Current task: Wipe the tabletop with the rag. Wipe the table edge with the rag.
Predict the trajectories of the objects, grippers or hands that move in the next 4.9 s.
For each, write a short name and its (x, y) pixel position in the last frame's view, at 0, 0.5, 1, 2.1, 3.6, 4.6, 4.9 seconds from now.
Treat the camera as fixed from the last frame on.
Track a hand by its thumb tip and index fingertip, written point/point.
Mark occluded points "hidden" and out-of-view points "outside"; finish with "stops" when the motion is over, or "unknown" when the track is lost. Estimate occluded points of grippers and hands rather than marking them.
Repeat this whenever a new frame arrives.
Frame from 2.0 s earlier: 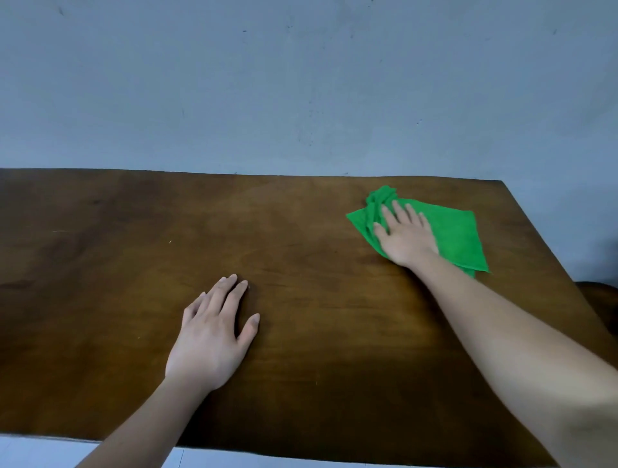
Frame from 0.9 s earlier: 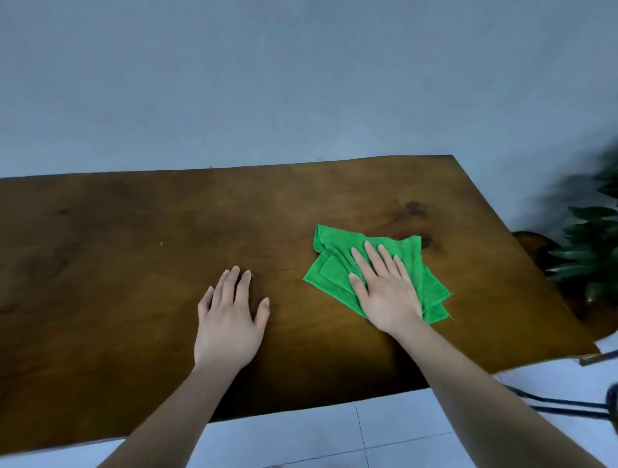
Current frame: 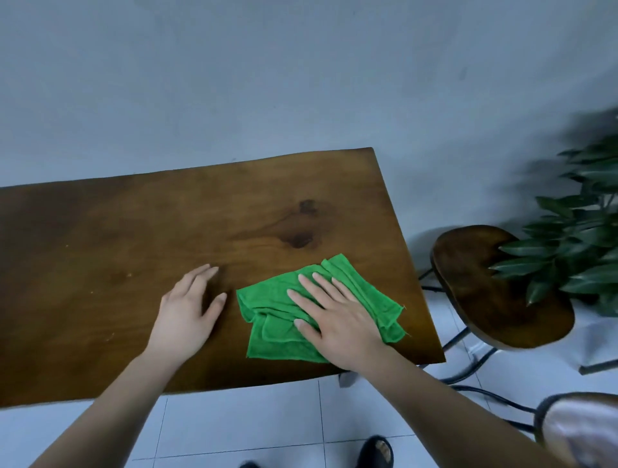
green rag: (315, 311) (370, 300) (381, 267) (373, 197) (396, 273) (392, 238) (416, 309)
left hand: (222, 294)/(216, 269) (314, 279)/(308, 253) (348, 220)/(341, 201) (351, 199)/(341, 183) (368, 229)/(365, 209) (381, 242)/(377, 222) (384, 243)/(380, 222)
right hand: (298, 316)/(294, 287) (368, 301)/(377, 271) (392, 259)/(410, 235) (380, 203)/(386, 202) (410, 276)/(406, 271) (397, 239)/(400, 231) (426, 316)/(426, 296)

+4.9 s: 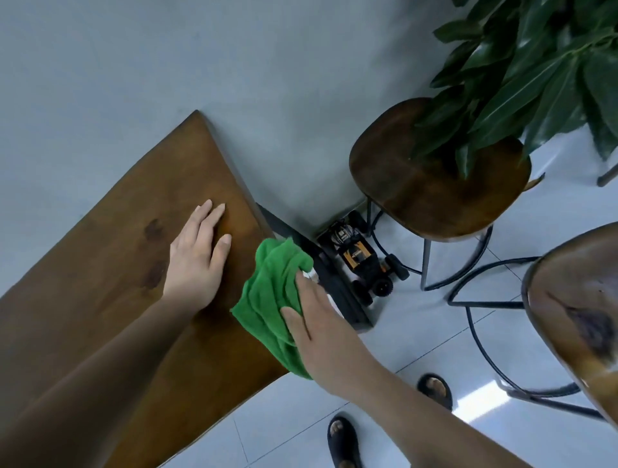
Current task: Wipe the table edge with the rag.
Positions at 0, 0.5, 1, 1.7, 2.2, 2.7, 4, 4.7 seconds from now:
green rag: (276, 297) (259, 257) (293, 321) (255, 381) (269, 384) (281, 377) (202, 434) outside
left hand: (224, 232)/(217, 205) (227, 239)/(219, 209) (232, 335)/(238, 292) (208, 390)/(223, 345) (210, 389)/(224, 342) (209, 392)/(225, 345) outside/(105, 451) outside/(108, 449)
right hand: (286, 303)/(293, 268) (258, 250)/(264, 223) (297, 306)/(287, 302) (232, 409)/(255, 374) (235, 386)/(229, 367) (250, 386)/(256, 360) (179, 444)/(189, 412) outside

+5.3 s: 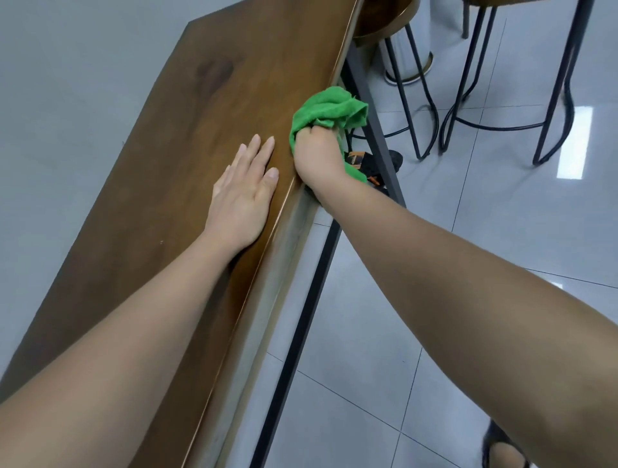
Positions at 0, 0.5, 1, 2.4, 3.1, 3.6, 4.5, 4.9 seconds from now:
green rag: (328, 118) (255, 301) (209, 386) outside (222, 314) outside outside outside
left hand: (272, 165)/(271, 138) (199, 345)/(210, 297) (146, 451)/(154, 389) (137, 448)/(157, 387) (135, 451)/(156, 383) outside/(126, 456) outside outside
right hand: (311, 136)/(306, 135) (218, 338)/(222, 300) (164, 414)/(180, 396) outside (213, 323)/(245, 280) outside/(180, 441) outside outside

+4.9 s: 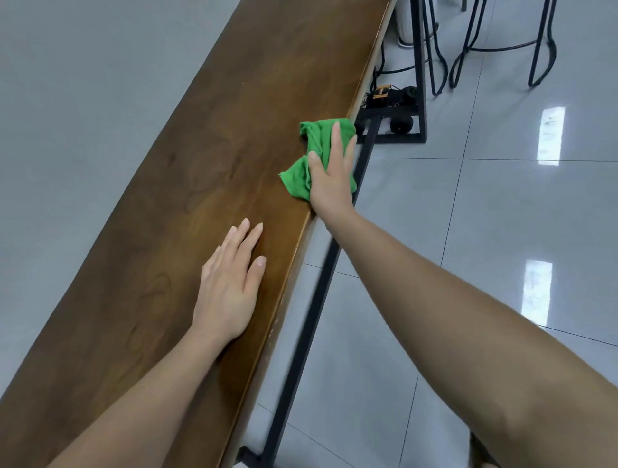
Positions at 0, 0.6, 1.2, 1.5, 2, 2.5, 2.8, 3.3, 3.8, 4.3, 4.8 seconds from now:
green rag: (321, 157) (293, 245) (246, 377) (293, 230) (283, 262) outside outside outside outside outside (202, 454)
left hand: (259, 252)/(256, 223) (256, 253)/(257, 225) (257, 256)/(259, 226) (254, 256)/(257, 226) (247, 292)/(250, 257) outside/(170, 439) outside outside outside outside outside
right hand: (312, 151)/(335, 121) (275, 249)/(309, 217) (233, 368)/(273, 330) (282, 234)/(321, 206) (269, 269)/(306, 237) outside outside outside/(239, 443) outside outside outside/(246, 427)

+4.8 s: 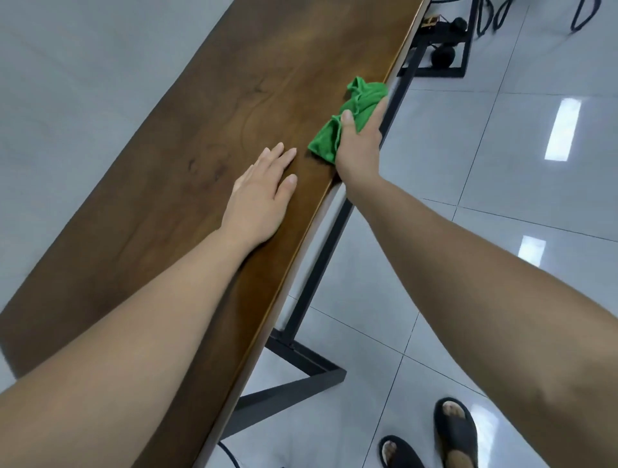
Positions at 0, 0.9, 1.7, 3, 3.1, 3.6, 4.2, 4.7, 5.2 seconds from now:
green rag: (351, 118) (197, 433) (269, 279) outside outside outside outside (81, 423) (35, 343)
left hand: (292, 173)/(294, 148) (176, 380)/(185, 337) (155, 396)/(168, 352) outside outside outside outside/(15, 464) (56, 426)/(38, 423) (8, 351)/(28, 349)
right hand: (349, 112)/(387, 100) (175, 447)/(235, 401) (263, 279)/(310, 253) outside outside outside (95, 366)/(84, 377) (63, 346)/(60, 326) (53, 317)/(52, 296)

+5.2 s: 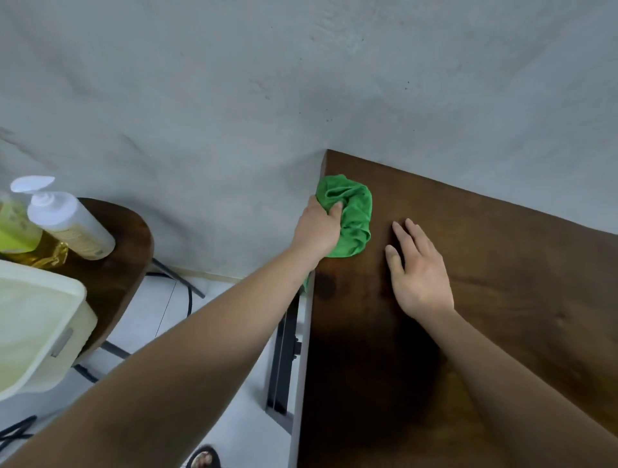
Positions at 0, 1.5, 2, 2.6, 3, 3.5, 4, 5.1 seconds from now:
green rag: (343, 214) (343, 200) (338, 253) outside (330, 444) (338, 240) (339, 193) (413, 281)
left hand: (339, 201)/(327, 201) (343, 187)/(332, 180) (337, 242)/(329, 223) (320, 455)/(314, 421) (325, 421)/(311, 377) (338, 225)/(324, 214) (339, 177)/(325, 174) (459, 282)/(431, 240)
right hand: (393, 245)/(399, 224) (390, 243)/(396, 222) (392, 246)/(402, 222) (376, 305)/(385, 275) (375, 304)/(384, 275) (382, 298)/(388, 271) (380, 297)/(386, 270) (497, 303)/(491, 271)

